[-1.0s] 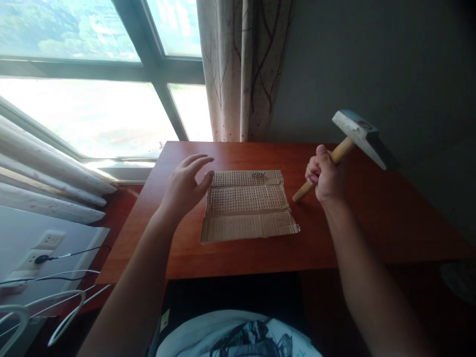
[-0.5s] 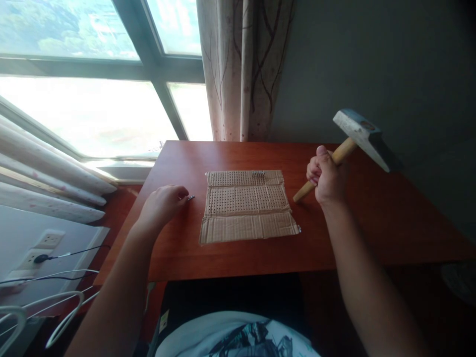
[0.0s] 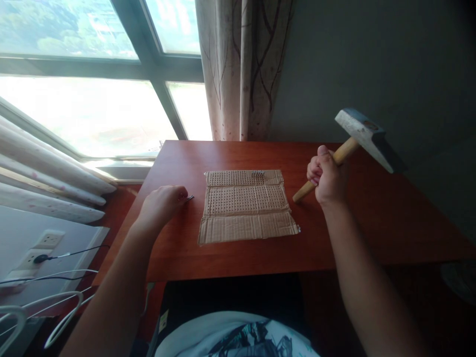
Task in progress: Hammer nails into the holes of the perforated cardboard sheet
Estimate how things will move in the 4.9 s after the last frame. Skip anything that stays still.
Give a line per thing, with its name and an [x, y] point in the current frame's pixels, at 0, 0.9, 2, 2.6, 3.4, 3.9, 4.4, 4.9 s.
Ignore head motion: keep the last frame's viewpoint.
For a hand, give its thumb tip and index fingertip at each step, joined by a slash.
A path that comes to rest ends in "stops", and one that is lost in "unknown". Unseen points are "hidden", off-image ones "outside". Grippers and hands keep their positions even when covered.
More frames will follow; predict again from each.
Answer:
wooden-handled hammer: [341, 153] [342, 152] [343, 154] [343, 155] [343, 154] [343, 155] [292, 171] [289, 169]
steel nail: [187, 198] [185, 191] [250, 166] [249, 171] stops
left hand: [186, 197]/[185, 200] [187, 193]/[185, 194] [247, 167]/[247, 167] [246, 170]/[248, 170] [247, 171]/[249, 171] [247, 172]/[249, 173] stops
right hand: [321, 146]/[325, 172] [321, 147]/[324, 172] [323, 147]/[325, 175] [324, 147]/[325, 175] [326, 147]/[326, 174] [324, 147]/[324, 175] [278, 172]/[293, 179] [272, 167]/[283, 176]

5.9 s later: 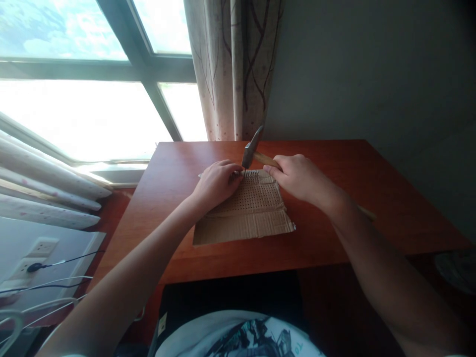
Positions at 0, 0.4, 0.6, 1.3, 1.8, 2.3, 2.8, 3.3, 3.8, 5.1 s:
wooden-handled hammer: [284, 169] [285, 166] [285, 158] [280, 170] [280, 172] [281, 171] [317, 147] [327, 150] [331, 149] [331, 148]
steel nail: hidden [183, 205] [183, 205] [183, 205] [183, 205] [183, 205] [183, 205] [183, 205] [183, 205] [241, 168]
left hand: [241, 178]/[245, 174] [247, 194]/[253, 186] [247, 194]/[253, 186] [246, 194]/[254, 186] [246, 194]/[253, 186] [246, 194]/[253, 186] [246, 194]/[253, 186] [243, 191]/[250, 182] [185, 201]/[184, 199] [241, 169]/[241, 169]
right hand: [266, 168]/[275, 177] [267, 165]/[277, 175] [268, 159]/[279, 170] [262, 168]/[273, 177] [262, 170]/[273, 179] [263, 170]/[276, 177] [299, 136]/[298, 158] [305, 144]/[311, 168] [311, 141]/[317, 165] [310, 141]/[316, 166]

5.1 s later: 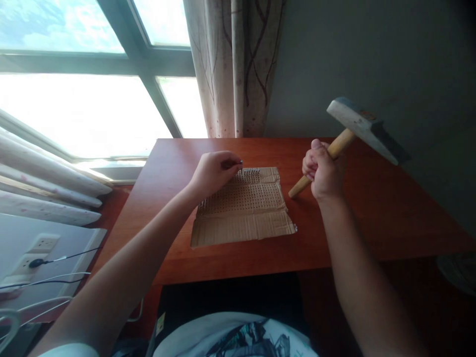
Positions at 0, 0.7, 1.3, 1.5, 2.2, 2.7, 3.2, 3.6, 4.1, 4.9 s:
wooden-handled hammer: [338, 146] [337, 145] [338, 145] [336, 146] [286, 167] [283, 165] stops
left hand: [241, 168]/[241, 167] [241, 169]/[242, 168] [241, 169]/[242, 169] [241, 169]/[242, 169] [240, 170]/[243, 169] [239, 170]/[242, 170] [239, 172]/[242, 171] [238, 175]/[242, 173] [250, 202]/[252, 187] [250, 201]/[252, 187]
right hand: [315, 138]/[320, 165] [315, 138]/[320, 165] [315, 138]/[320, 164] [314, 138]/[318, 166] [269, 170]/[287, 178] [264, 163]/[276, 173] stops

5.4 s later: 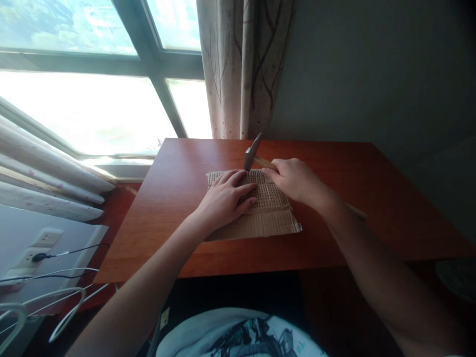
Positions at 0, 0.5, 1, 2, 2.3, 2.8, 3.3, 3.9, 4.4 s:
wooden-handled hammer: [283, 172] [284, 172] [304, 168] [296, 188] [291, 186] stops
left hand: [255, 200]/[257, 186] [256, 200]/[257, 186] [256, 200]/[257, 186] [256, 200]/[256, 186] [255, 200]/[257, 186] [255, 200]/[257, 187] [255, 200]/[256, 186] [256, 200]/[257, 186] [212, 183]/[207, 168]
right hand: [264, 168]/[274, 178] [263, 170]/[276, 179] [289, 156]/[295, 165] [287, 178]/[290, 171] [284, 175]/[286, 171] [283, 175]/[285, 172] [283, 174]/[284, 173] [283, 174]/[284, 174] [291, 171]/[283, 180]

